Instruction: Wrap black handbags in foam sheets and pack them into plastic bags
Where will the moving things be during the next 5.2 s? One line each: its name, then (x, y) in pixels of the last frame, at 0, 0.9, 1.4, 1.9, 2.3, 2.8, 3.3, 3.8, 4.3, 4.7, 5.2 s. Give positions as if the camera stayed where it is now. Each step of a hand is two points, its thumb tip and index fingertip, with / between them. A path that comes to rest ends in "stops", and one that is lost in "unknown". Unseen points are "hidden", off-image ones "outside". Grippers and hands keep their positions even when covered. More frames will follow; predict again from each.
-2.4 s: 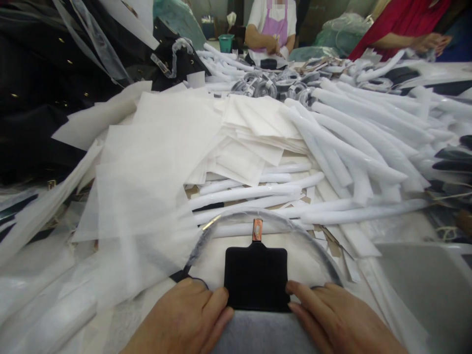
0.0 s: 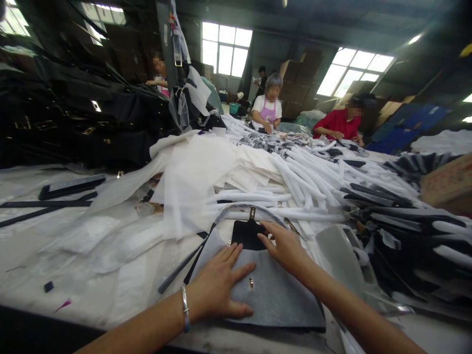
thin translucent foam sheet: (258, 290) (256, 303) (258, 304) (254, 306) stops
left hand: (249, 319)/(255, 265) (252, 318)/(254, 268) (254, 321)/(252, 274) (253, 311)/(262, 298) (249, 311)/(257, 299) (248, 309)/(251, 301) unknown
right hand: (261, 235)/(258, 224) (260, 287)/(246, 278) (256, 295)/(250, 285) (255, 295)/(249, 283) (254, 297)/(247, 284) (255, 286)/(250, 291) (257, 294)/(252, 284) (258, 297)/(248, 270) (256, 301)/(246, 249) (257, 302)/(248, 254) (255, 299)/(250, 249)

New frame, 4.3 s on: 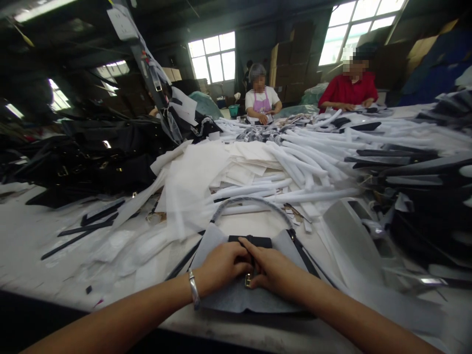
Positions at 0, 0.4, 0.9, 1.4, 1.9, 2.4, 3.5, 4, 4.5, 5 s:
left hand: (248, 264)/(251, 267) (248, 264)/(251, 268) (247, 260)/(250, 262) (246, 260)/(246, 265) (249, 272)/(243, 280) (250, 276)/(245, 282) (247, 264)/(249, 273) (246, 264)/(247, 272) (250, 265)/(250, 268) (254, 267)/(261, 273)
right hand: (253, 287)/(239, 238) (253, 288)/(242, 244) (252, 286)/(245, 238) (253, 289)/(244, 239) (253, 289)/(243, 240) (254, 288)/(241, 246) (255, 285)/(245, 241) (256, 282)/(246, 238) (254, 286)/(246, 238) (254, 286)/(252, 231)

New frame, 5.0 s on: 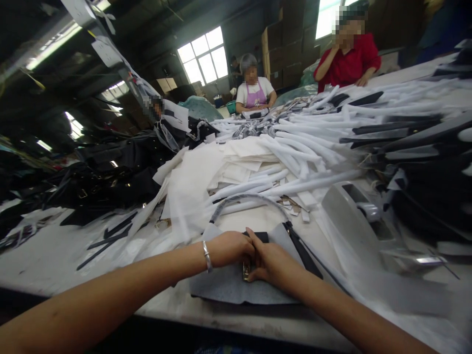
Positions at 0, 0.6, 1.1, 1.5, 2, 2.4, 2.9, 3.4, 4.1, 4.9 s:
left hand: (250, 261)/(256, 267) (251, 264)/(254, 256) (245, 267)/(247, 267) (246, 284)/(249, 271) (243, 281)/(247, 279) (240, 283)/(244, 284) (239, 284)/(243, 287) (243, 270)/(243, 272) (240, 248)/(239, 252) (240, 240)/(238, 246)
right hand: (252, 279)/(247, 228) (251, 279)/(248, 230) (250, 279)/(242, 241) (247, 269)/(238, 264) (246, 263)/(239, 267) (246, 264)/(239, 263) (247, 264)/(238, 262) (249, 264)/(239, 267) (244, 280)/(238, 264) (250, 281)/(241, 244)

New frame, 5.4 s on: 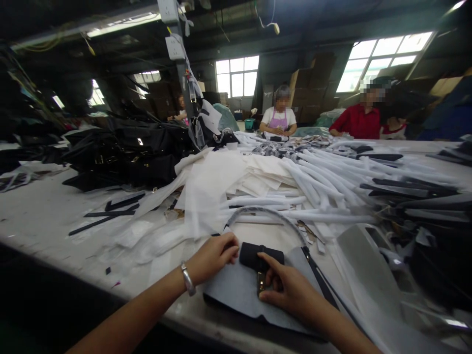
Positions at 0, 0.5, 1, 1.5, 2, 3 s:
left hand: (239, 248)/(239, 251) (125, 339)/(128, 335) (241, 314)/(252, 309) (257, 300)/(264, 289) (251, 291)/(261, 288) unknown
right hand: (265, 297)/(257, 255) (264, 292)/(261, 254) (263, 292)/(258, 254) (263, 298)/(256, 264) (270, 283)/(257, 277) (267, 286)/(263, 281)

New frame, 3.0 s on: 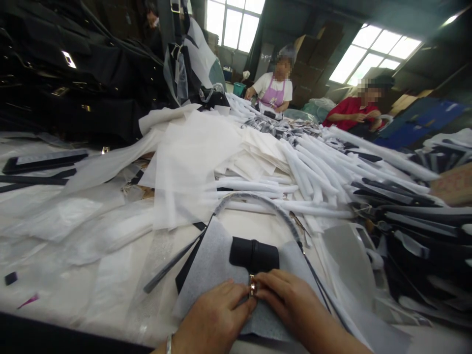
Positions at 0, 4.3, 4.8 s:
small rectangular white foam pad: hidden (311, 200) (237, 255)
right hand: (261, 293)/(257, 286) (309, 180)/(307, 185) (276, 275)/(256, 255)

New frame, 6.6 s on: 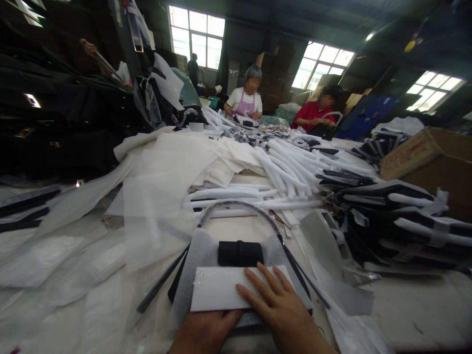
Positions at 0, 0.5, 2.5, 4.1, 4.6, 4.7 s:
small rectangular white foam pad: (240, 288) (241, 288) (251, 295) stops
white foam tube: hidden hidden hidden (446, 265) outside outside
right hand: (271, 305)/(238, 287) (261, 307)/(238, 288) (316, 348)/(301, 324) outside/(449, 208) unknown

